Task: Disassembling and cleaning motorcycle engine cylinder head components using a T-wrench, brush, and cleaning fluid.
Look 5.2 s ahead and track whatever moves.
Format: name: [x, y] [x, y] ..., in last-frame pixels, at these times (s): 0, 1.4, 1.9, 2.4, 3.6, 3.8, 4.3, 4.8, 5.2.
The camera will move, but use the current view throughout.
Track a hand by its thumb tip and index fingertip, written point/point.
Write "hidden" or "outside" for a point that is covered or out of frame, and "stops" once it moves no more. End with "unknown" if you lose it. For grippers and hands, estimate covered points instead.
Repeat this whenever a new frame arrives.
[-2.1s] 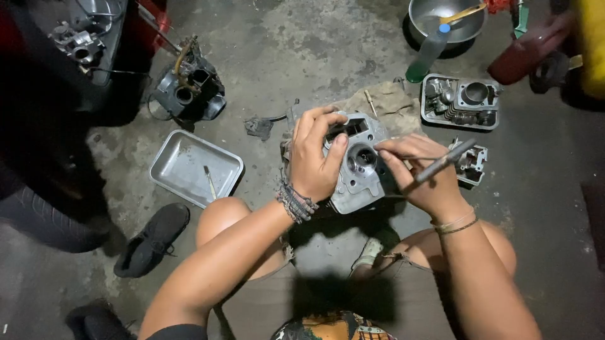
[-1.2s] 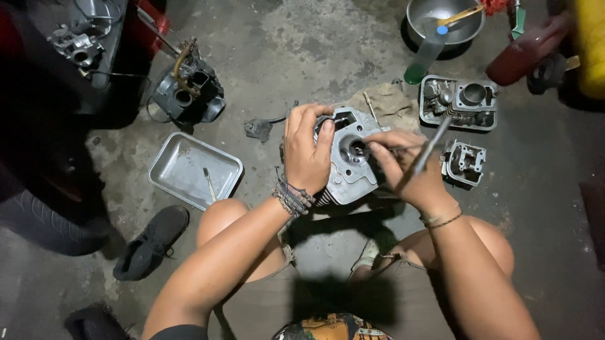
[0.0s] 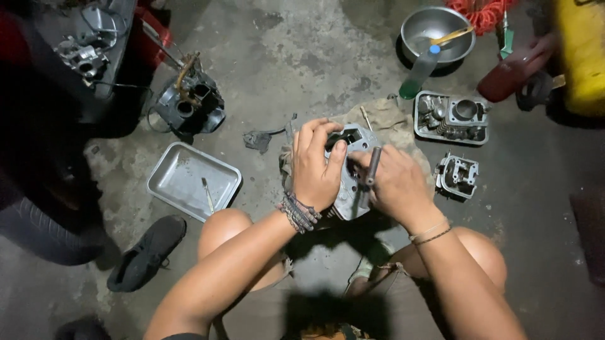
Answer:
silver cylinder head: [350, 170] [349, 168] [342, 165] [350, 175] [346, 172] [344, 168] [338, 168] [334, 169] [338, 175]
metal T-wrench: [370, 178] [444, 190] [422, 173] [416, 174] [419, 183] [410, 190] [400, 200] [390, 213] [392, 207]
left hand: [342, 142]/[341, 128] [327, 137]/[330, 127] [322, 133]/[325, 126] [338, 145]/[343, 134] [330, 140]/[333, 129] [330, 139]/[333, 127] [330, 133]/[332, 120] [328, 134]/[327, 130] [333, 140]/[337, 136]
right hand: [360, 172]/[354, 159] [387, 158]/[383, 151] [375, 157]/[367, 154] [370, 169]/[360, 166] [374, 171]/[364, 168] [367, 176]/[357, 171] [361, 181]/[349, 176] [351, 187]/[341, 182] [360, 188]/[345, 181]

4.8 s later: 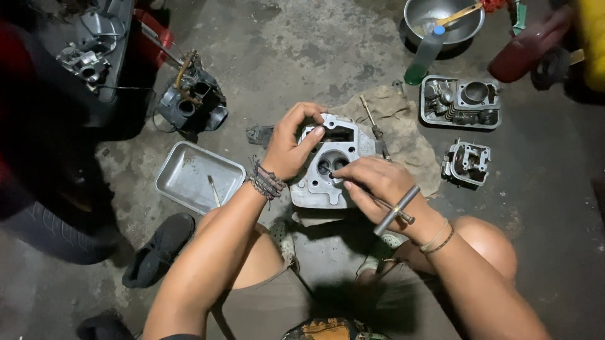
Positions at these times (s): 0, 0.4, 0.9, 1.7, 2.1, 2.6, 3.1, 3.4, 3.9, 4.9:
metal T-wrench: [388, 206] [389, 199] [388, 188] [395, 180] [397, 180] [401, 175] [401, 173] [402, 172] [403, 176] [403, 178]
right hand: [345, 180]/[335, 176] [355, 181]/[340, 174] [354, 170]/[334, 166] [359, 167]/[344, 173] [362, 166]/[349, 172] [366, 161]/[352, 168] [365, 161]/[353, 173] [365, 163]/[352, 174] stops

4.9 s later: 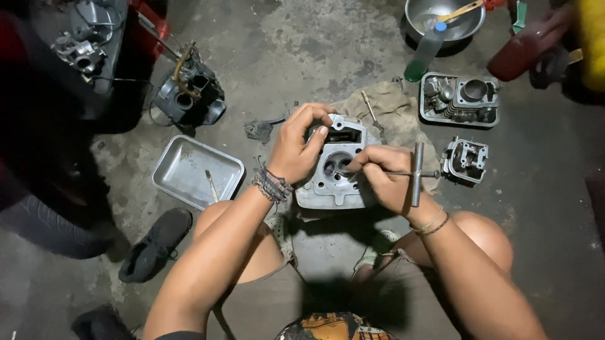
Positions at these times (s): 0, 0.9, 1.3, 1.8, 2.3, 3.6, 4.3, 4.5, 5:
silver cylinder head: [335, 162] [335, 160] [336, 160] [332, 157] [335, 161] [325, 148] stops
metal T-wrench: [405, 174] [406, 171] [409, 169] [403, 174] [404, 172] [392, 180] [397, 186] [399, 190] [395, 153]
left hand: [323, 126]/[329, 126] [321, 122]/[327, 122] [322, 122]/[328, 122] [317, 120]/[322, 119] [322, 124]/[327, 123] [300, 110]/[307, 107] [310, 114]/[310, 106] [312, 115]/[310, 105] [285, 101]/[286, 94]
right hand: [368, 162]/[351, 170] [370, 161]/[353, 168] [372, 157]/[357, 165] [364, 160]/[349, 168] [370, 155]/[352, 163] [348, 153]/[335, 147] [348, 156]/[336, 150] [350, 165]/[336, 157] [394, 134]/[380, 128]

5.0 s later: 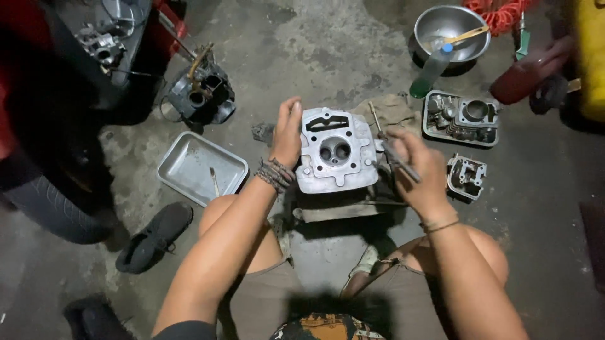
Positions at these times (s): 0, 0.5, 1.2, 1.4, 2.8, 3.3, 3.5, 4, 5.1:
silver cylinder head: [336, 150] [332, 150] [368, 175] [394, 180] [434, 230] [439, 230] [451, 229] [429, 224] [429, 224]
metal T-wrench: [399, 161] [380, 140] [422, 144] [460, 146] [477, 225] [481, 220] [495, 211] [443, 132] [439, 137]
stained beige cloth: [386, 121] [386, 121] [386, 121] [386, 121] [386, 121] [386, 121] [386, 121] [386, 121] [361, 152]
left hand: [298, 104]/[298, 98] [294, 106]/[309, 109] [347, 129]/[352, 116] [381, 139]/[384, 120] [434, 198]/[428, 196] [442, 209]/[428, 193] [468, 210]/[447, 190] [420, 126]/[412, 107] [317, 121]/[307, 133]
right hand: [400, 142]/[386, 136] [359, 148]/[378, 145] [378, 172]/[410, 161] [406, 178]/[446, 164] [452, 223]/[470, 230] [465, 215]/[479, 230] [488, 207]/[498, 214] [443, 143]/[441, 141] [435, 142]/[438, 153]

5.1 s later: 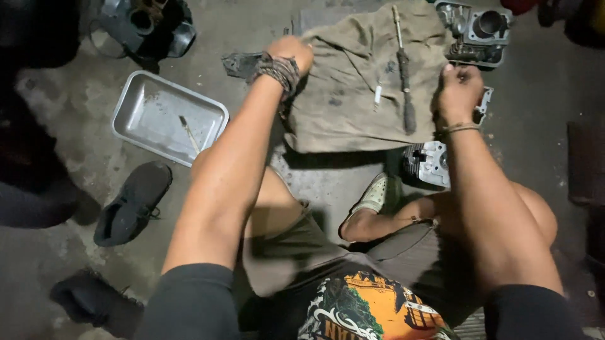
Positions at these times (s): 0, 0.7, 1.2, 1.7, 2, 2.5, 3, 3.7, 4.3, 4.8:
metal T-wrench: [458, 59] [428, 42] [371, 33] [363, 38] [397, 23] outside [497, 2] [437, 27] [424, 47] [426, 45]
rectangular metal tray with toothbrush: [170, 119] [170, 119] [172, 121] [176, 118] [176, 120] [138, 37] [346, 14] [356, 39] [363, 40] [362, 39]
stained beige cloth: [367, 83] [361, 58] [366, 65] stops
left hand: [313, 44]/[299, 62] [302, 16]/outside [176, 150]/[161, 161] [200, 156]/[194, 158] [196, 165]/[193, 160] [118, 117]/[108, 115] [288, 50]/[280, 44] [306, 74]/[292, 64] [347, 36]/[335, 17] outside
right hand: [451, 65]/[454, 78] [431, 46]/[442, 50] [373, 40]/[381, 42] [364, 44]/[380, 47] [400, 26]/[405, 27] outside/[486, 2] [517, 13]/[515, 13] [451, 39]/[448, 40] [418, 67]/[416, 65] [493, 20]/[495, 25]

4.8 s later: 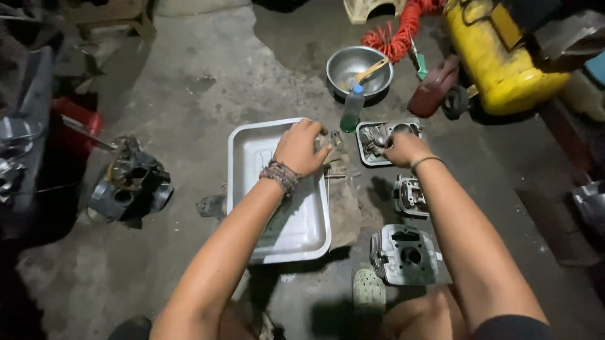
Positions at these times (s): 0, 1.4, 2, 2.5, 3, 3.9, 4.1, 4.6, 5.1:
plastic bottle of green fluid with blue cap: [353, 109] [167, 113] [154, 184] [193, 120] [388, 170] [348, 188] [361, 178] [391, 206] [356, 183]
black plastic airbox with hose: [130, 187] [127, 189] [131, 188] [101, 198] [154, 191] [272, 174] [272, 168] [272, 167] [273, 173]
left hand: [328, 147]/[323, 135] [142, 218]/[121, 211] [113, 202]/[94, 186] [89, 214]/[18, 189] unknown
right hand: [381, 150]/[387, 150] [174, 114]/[161, 94] [162, 182]/[152, 168] [215, 99]/[211, 88] [407, 132]/[413, 110] [338, 203]/[347, 168] [353, 191]/[362, 157] [357, 220]/[384, 181] [348, 212]/[384, 176]

